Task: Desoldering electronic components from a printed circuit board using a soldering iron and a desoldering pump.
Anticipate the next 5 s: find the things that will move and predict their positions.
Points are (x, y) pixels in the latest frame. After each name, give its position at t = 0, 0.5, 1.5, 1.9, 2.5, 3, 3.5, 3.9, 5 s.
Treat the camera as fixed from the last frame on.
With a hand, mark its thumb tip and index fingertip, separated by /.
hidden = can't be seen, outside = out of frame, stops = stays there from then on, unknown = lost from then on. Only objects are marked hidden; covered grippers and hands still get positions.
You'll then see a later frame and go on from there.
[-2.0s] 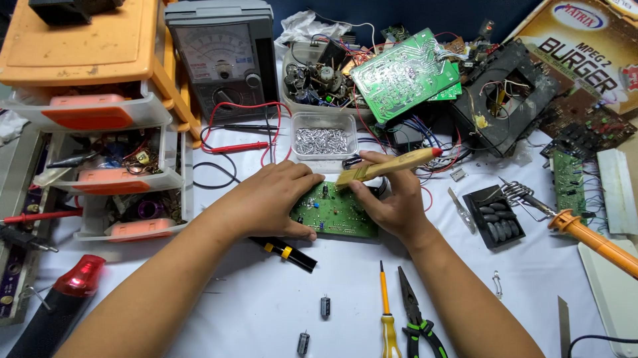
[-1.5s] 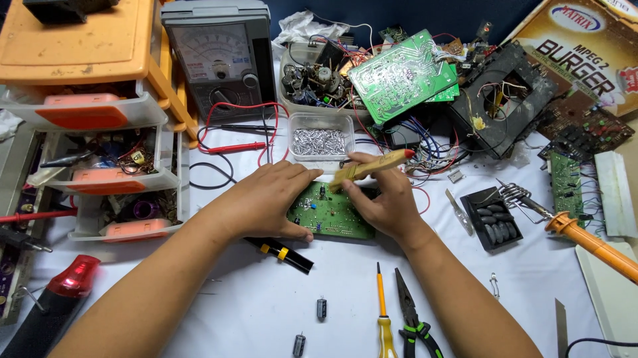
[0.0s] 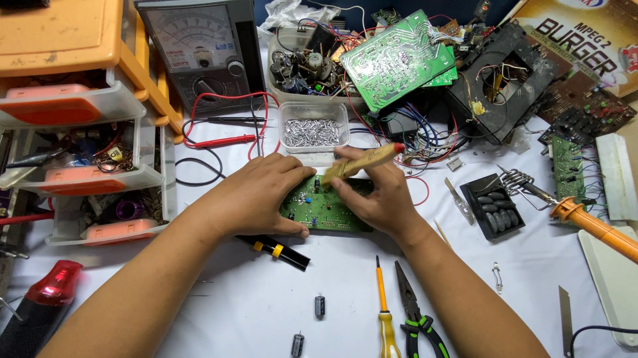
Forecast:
wooden paintbrush with red tip: (361, 163) (376, 151) (373, 153) (371, 153) (378, 158) (369, 155) stops
right hand: (332, 181)/(333, 153) (346, 164)/(351, 134) (347, 168)/(352, 136) (347, 165)/(351, 137) (345, 177)/(349, 140) (341, 176)/(342, 138) (343, 178)/(346, 133) (340, 176)/(347, 133) (338, 175)/(344, 143)

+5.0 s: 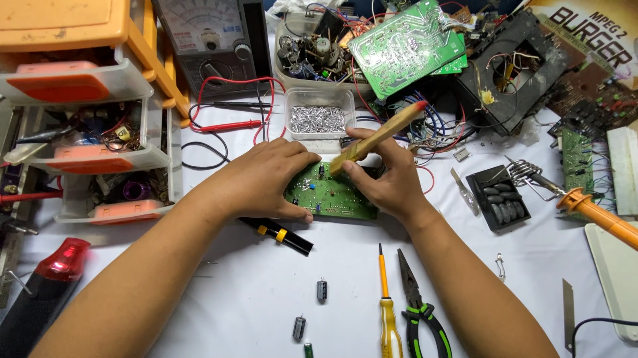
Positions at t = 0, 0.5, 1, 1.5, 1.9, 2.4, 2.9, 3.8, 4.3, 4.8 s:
wooden paintbrush with red tip: (376, 138) (369, 136) (380, 138) (370, 142) (369, 143) (368, 143) (377, 139) (381, 140) (369, 146) (365, 146)

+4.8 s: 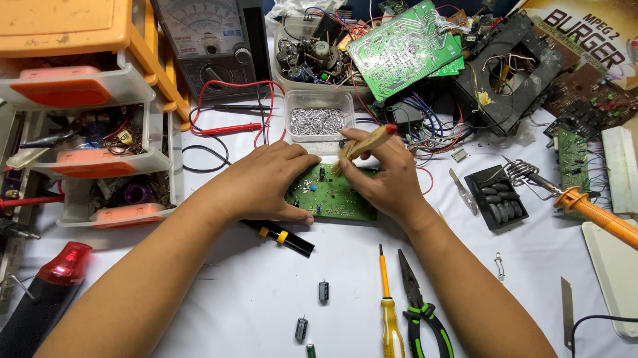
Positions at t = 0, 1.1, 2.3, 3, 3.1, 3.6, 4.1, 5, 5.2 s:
wooden paintbrush with red tip: (365, 147) (374, 138) (432, 268) stops
orange soldering iron: (589, 210) (589, 210) (589, 210) (607, 218) (629, 225) outside (589, 192) (439, 145) (477, 123)
black and yellow desoldering pump: (273, 233) (273, 233) (273, 233) (273, 233) (273, 233) (273, 233) (273, 233) (284, 117) (300, 75)
left hand: (317, 223)/(315, 162) (316, 224)/(314, 161) (306, 168)/(306, 152) (288, 157)/(296, 146) (289, 157)/(298, 145) (286, 140)/(293, 123) (281, 213)/(293, 186) (294, 154)/(314, 122) (303, 86)/(315, 75)
right hand: (342, 160)/(344, 132) (348, 156)/(353, 123) (583, 253)/(579, 266) outside/(637, 221) outside outside unknown

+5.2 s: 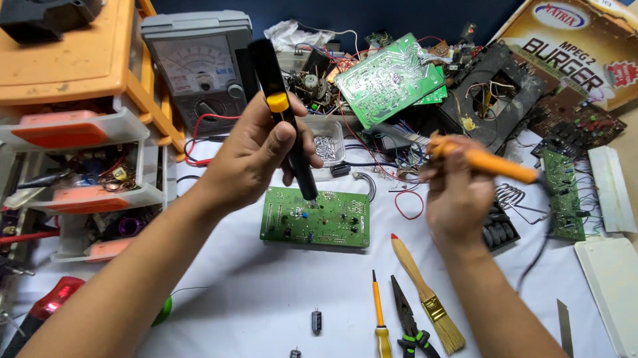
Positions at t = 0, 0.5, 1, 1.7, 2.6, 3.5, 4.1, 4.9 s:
orange soldering iron: (460, 154) (448, 155) (420, 182) (419, 185) stops
black and yellow desoldering pump: (284, 119) (256, 122) (271, 136) (284, 146) stops
left hand: (286, 130)/(300, 116) (259, 124)/(273, 108) (284, 144)/(288, 132) (301, 156)/(302, 142) (302, 154)/(303, 143) (306, 157)/(305, 143) stops
right hand: (457, 149)/(451, 145) (454, 147)/(444, 149) (424, 176)/(416, 178) (422, 182)/(417, 183) stops

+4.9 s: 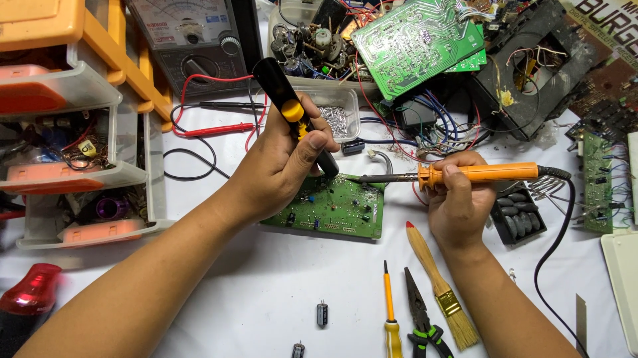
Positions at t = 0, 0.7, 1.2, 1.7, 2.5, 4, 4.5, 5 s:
black and yellow desoldering pump: (297, 120) (298, 120) (299, 123) (314, 137) (240, 83) (238, 88) (264, 93) (296, 117)
left hand: (320, 136)/(319, 117) (321, 137)/(321, 116) (320, 140)/(321, 122) (336, 156)/(335, 131) (206, 82)/(244, 73) (244, 97)/(251, 69) (276, 104)/(276, 87) (325, 140)/(317, 113)

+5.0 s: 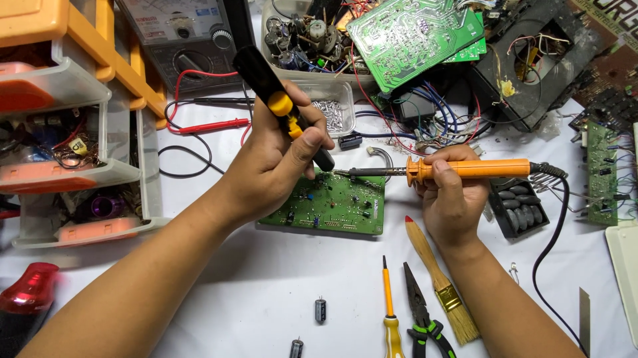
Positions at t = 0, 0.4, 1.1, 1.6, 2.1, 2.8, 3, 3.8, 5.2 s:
black and yellow desoldering pump: (287, 111) (298, 120) (283, 111) (287, 114) (292, 116) (289, 111) (288, 110) (293, 114) (295, 117)
left hand: (317, 135)/(309, 107) (325, 142)/(321, 113) (316, 131)/(307, 108) (316, 132)/(310, 111) (319, 133)/(314, 114) (314, 130)/(312, 107) (313, 127)/(314, 108) (316, 129)/(319, 112) (316, 132)/(322, 100)

